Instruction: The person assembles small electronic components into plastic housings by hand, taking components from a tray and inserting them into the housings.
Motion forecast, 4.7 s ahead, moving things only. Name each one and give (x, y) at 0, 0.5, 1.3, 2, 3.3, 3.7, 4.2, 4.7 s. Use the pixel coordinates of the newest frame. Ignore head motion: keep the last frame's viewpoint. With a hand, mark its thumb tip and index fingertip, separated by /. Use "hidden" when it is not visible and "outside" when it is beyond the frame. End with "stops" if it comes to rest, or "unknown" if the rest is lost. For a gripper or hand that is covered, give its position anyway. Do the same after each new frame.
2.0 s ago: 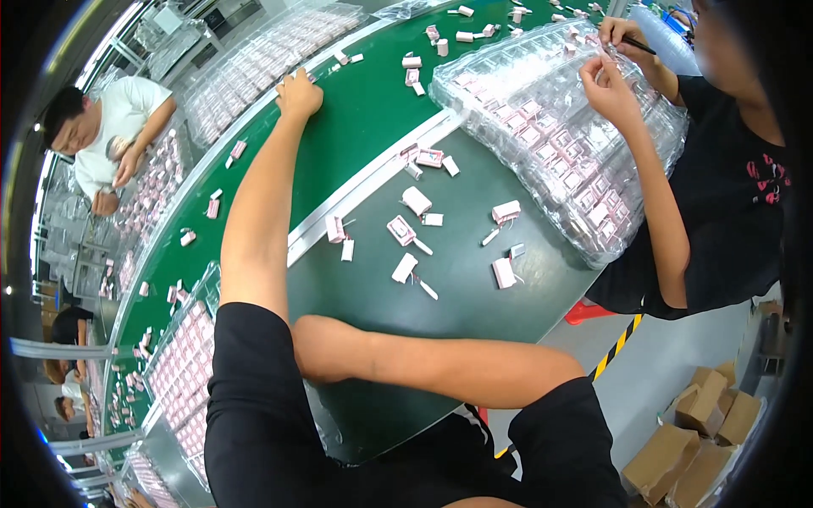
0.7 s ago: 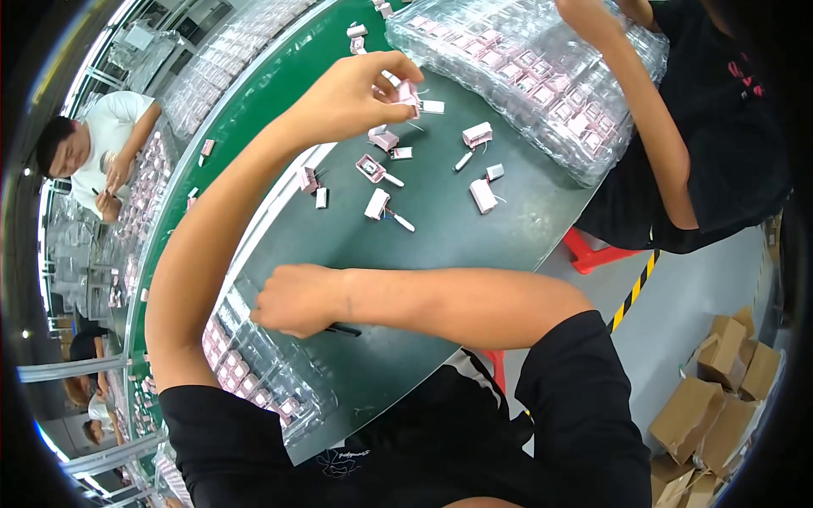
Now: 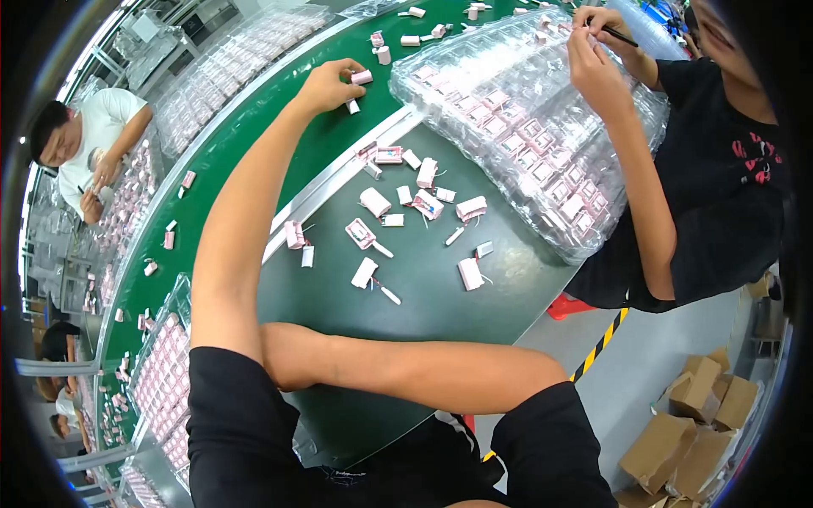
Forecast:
pink housing with wired battery: (361, 232) (361, 232) (358, 235) (337, 268) stops
pink housing with wired battery: (375, 201) (375, 201) (375, 201) (375, 201) (375, 195) (366, 189) (354, 180) (354, 199)
pink housing with wired battery: (362, 77) (373, 132) (390, 238) stops
pink housing with wired battery: hidden (354, 143) (416, 221) stops
left hand: (357, 91)/(357, 72) (372, 145)/(375, 129) (345, 217)/(351, 209) (337, 270)/(329, 257) (385, 176)/(398, 169) (355, 195)/(373, 180) (338, 178)/(348, 176) (323, 184)/(329, 177)

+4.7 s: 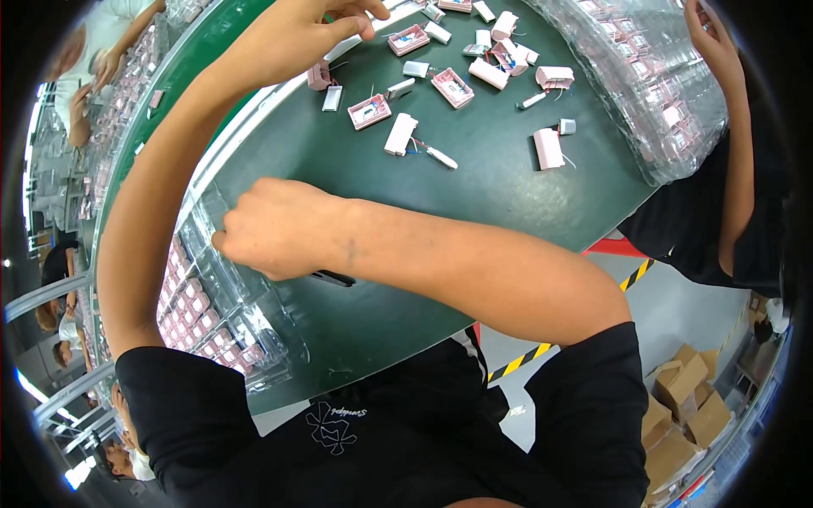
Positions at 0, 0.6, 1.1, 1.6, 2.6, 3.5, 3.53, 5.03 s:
pink housing with wired battery: (319, 75) (319, 75) (316, 72) (283, 69) (152, 242) (196, 287) (196, 287) (199, 330)
black tweezers: (332, 277) (332, 277) (332, 277) (332, 277) hidden (215, 259) (211, 254) (273, 385)
left hand: (369, 18)/(377, 16) (321, 54)/(337, 37) (313, 88)/(321, 44) (282, 94)/(287, 48) (167, 249)/(138, 222) (217, 269)/(213, 256) (215, 271)/(210, 259) (228, 309)/(201, 301)
right hand: (259, 248)/(252, 239) (262, 245)/(252, 237) (262, 243)/(250, 235) (284, 272)/(289, 245) (199, 236)/(192, 188) (221, 261)/(222, 245) (218, 264)/(218, 249) (234, 298)/(251, 310)

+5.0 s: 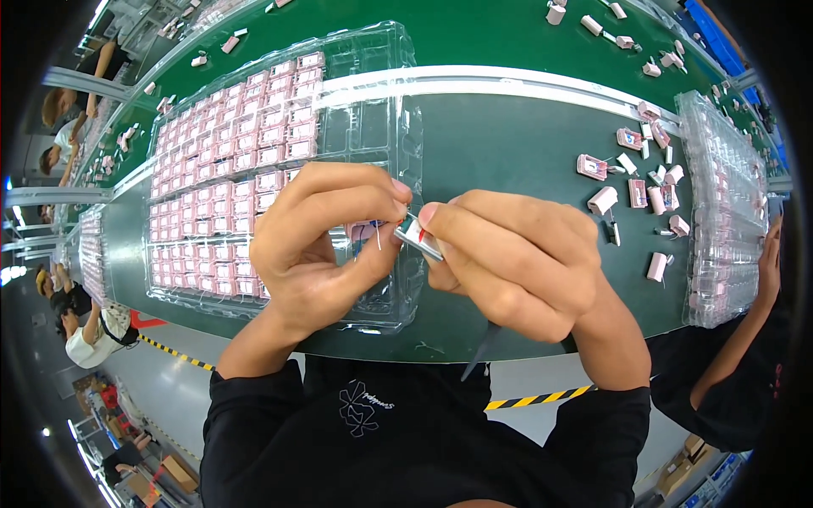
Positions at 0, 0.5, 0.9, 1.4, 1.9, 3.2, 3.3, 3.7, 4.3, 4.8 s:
pink housing with wired battery: (366, 231) (367, 218) (375, 183) (319, 176) (348, 180) (364, 179) (364, 177) (368, 174) (376, 185) (386, 153)
black tweezers: (484, 343) (496, 277) (522, 188) (456, 132) (481, 130) (420, 186) (423, 189) (419, 181) (432, 191) (440, 163)
left hand: (396, 229)/(396, 203) (394, 224)/(393, 192) (394, 206)/(376, 156) (316, 186)/(306, 148) (293, 158)/(322, 123) (384, 196)/(361, 143) (384, 197)/(361, 143) (390, 199)/(365, 140) (393, 212)/(375, 149) (385, 188)/(373, 129)
right hand: (455, 229)/(480, 254) (431, 213)/(450, 207) (444, 182)/(471, 176) (384, 164)/(400, 163) (404, 152)/(410, 159) (434, 195)/(425, 170) (426, 198)/(429, 176) (421, 198)/(435, 184) (425, 197)/(455, 203) (442, 165)/(444, 175)

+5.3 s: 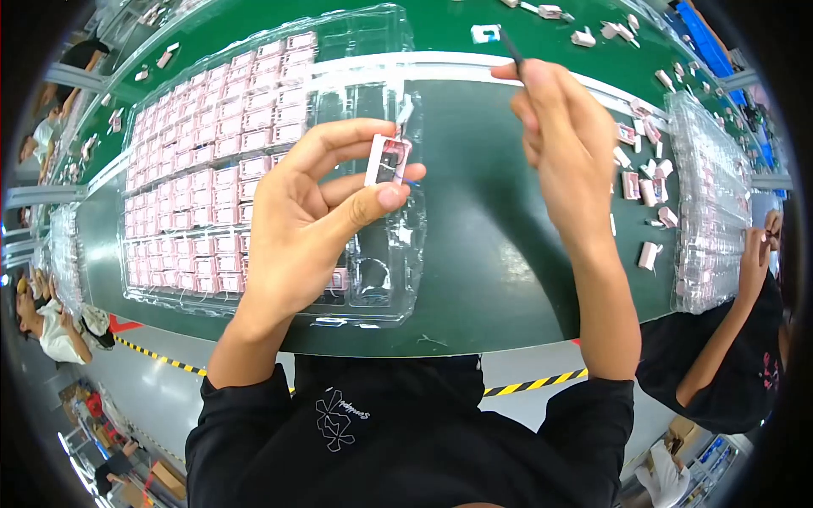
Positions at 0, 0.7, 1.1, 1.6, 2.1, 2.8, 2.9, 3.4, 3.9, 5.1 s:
pink housing with wired battery: (387, 161) (388, 170) (376, 180) (400, 162) (400, 165) (391, 190) (347, 165) (320, 250) (305, 258) (305, 258)
pink housing with wired battery: (588, 155) (588, 155) (588, 155) (588, 155) (588, 155) (588, 155) (588, 155) (588, 155) (583, 157) (403, 182)
black tweezers: (517, 61) (519, 161) (511, 283) (489, 288) (489, 249) (460, 237) (496, 208) (486, 182) (609, 131) (504, 156)
small white adhesive backing: (485, 33) (475, 86) stops
left hand: (400, 185)/(386, 125) (396, 182)/(394, 148) (383, 188)/(373, 152) (400, 193)/(391, 127) (401, 197)/(390, 134) (394, 205)/(389, 147) (356, 183)/(364, 134) (314, 250)/(311, 233) (286, 243)/(298, 228) (376, 171)/(418, 186)
right hand: (522, 72)/(499, 89) (440, 158)/(445, 134) (418, 207)/(428, 185) (442, 198)/(442, 178) (447, 205)/(430, 175) (414, 187)/(427, 176) (432, 167)/(449, 157) (443, 155)/(454, 147) (584, 154)/(585, 136) (478, 173)/(485, 132)

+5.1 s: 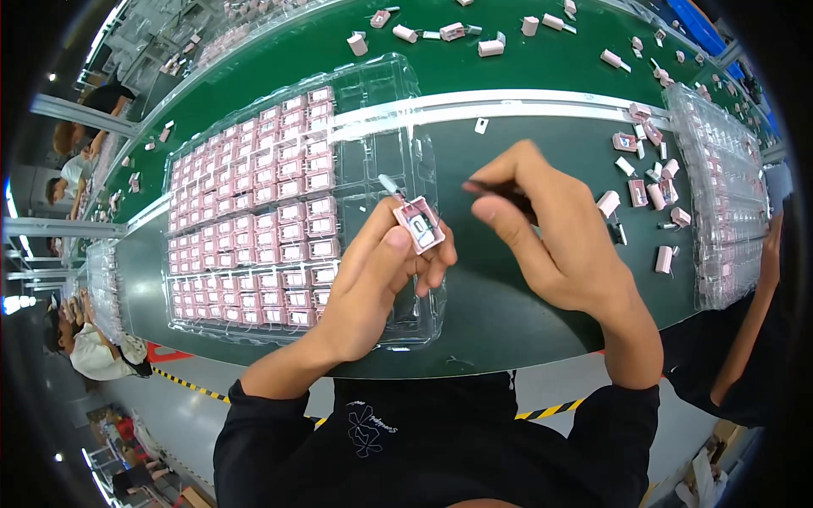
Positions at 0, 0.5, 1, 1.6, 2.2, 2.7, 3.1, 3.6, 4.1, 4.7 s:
pink housing with wired battery: (419, 225) (427, 238) (429, 241) (435, 255) (429, 254) (416, 244) (408, 235) (410, 238) (427, 230) (419, 230)
black tweezers: (506, 192) (469, 231) (469, 243) (525, 101) (485, 179) (486, 190) (491, 218) (448, 304) (480, 297) (497, 251)
small white adhesive backing: hidden (433, 240) (439, 242) (492, 80) (469, 74) stops
left hand: (396, 217)/(435, 226) (413, 240)/(428, 246) (409, 235)/(433, 251) (416, 242)/(446, 263) (405, 237)/(437, 267) (393, 233)/(416, 261) (420, 238)/(412, 246) (409, 245)/(414, 222) (433, 263)/(418, 192) (426, 256)/(419, 194)
right hand: (485, 209)/(487, 172) (481, 246)/(481, 224) (476, 245)/(493, 253) (528, 125)/(515, 129) (457, 205)/(453, 188) (447, 225)/(457, 203) (444, 233)/(456, 206) (455, 275)/(448, 261) (470, 257)/(460, 238) (447, 253)/(442, 230)

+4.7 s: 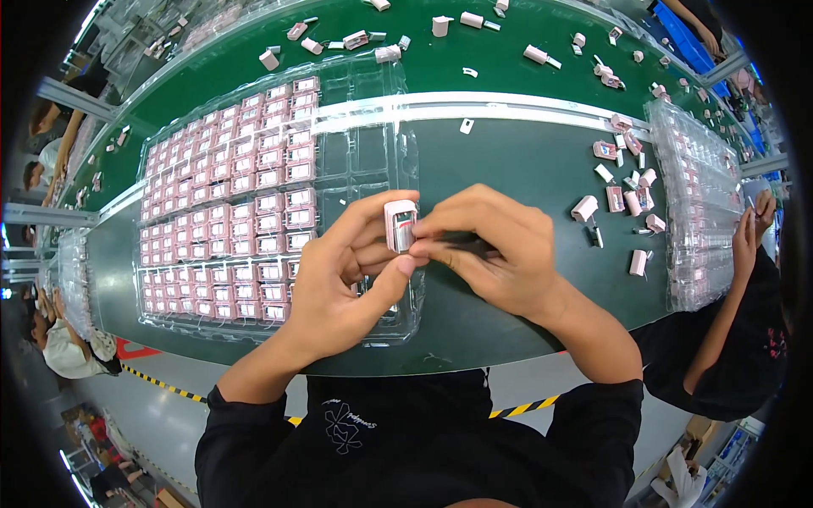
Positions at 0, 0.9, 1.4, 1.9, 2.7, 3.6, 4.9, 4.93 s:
pink housing with wired battery: (401, 226) (407, 245) (335, 263) (336, 264) hidden hidden hidden hidden
pink housing with wired battery: (584, 208) (584, 208) (584, 208) (584, 208) (581, 207) (402, 237) (397, 253) (398, 257)
black tweezers: (480, 249) (472, 236) (561, 116) (500, 138) (582, 173) (504, 217) (490, 219) (490, 220)
left hand: (409, 252)/(404, 189) (399, 267)/(410, 221) (333, 277)/(326, 262) (324, 278)/(319, 273) (404, 320)/(420, 306) (381, 223)/(421, 205) (395, 247)/(399, 221) (397, 249)/(398, 226)
right hand: (429, 250)/(427, 226) (431, 236)/(429, 220) (529, 114)/(515, 116) (486, 135)/(480, 109) (576, 217)/(589, 193) (462, 245)/(460, 210) (446, 239)/(444, 214) (445, 241)/(443, 217)

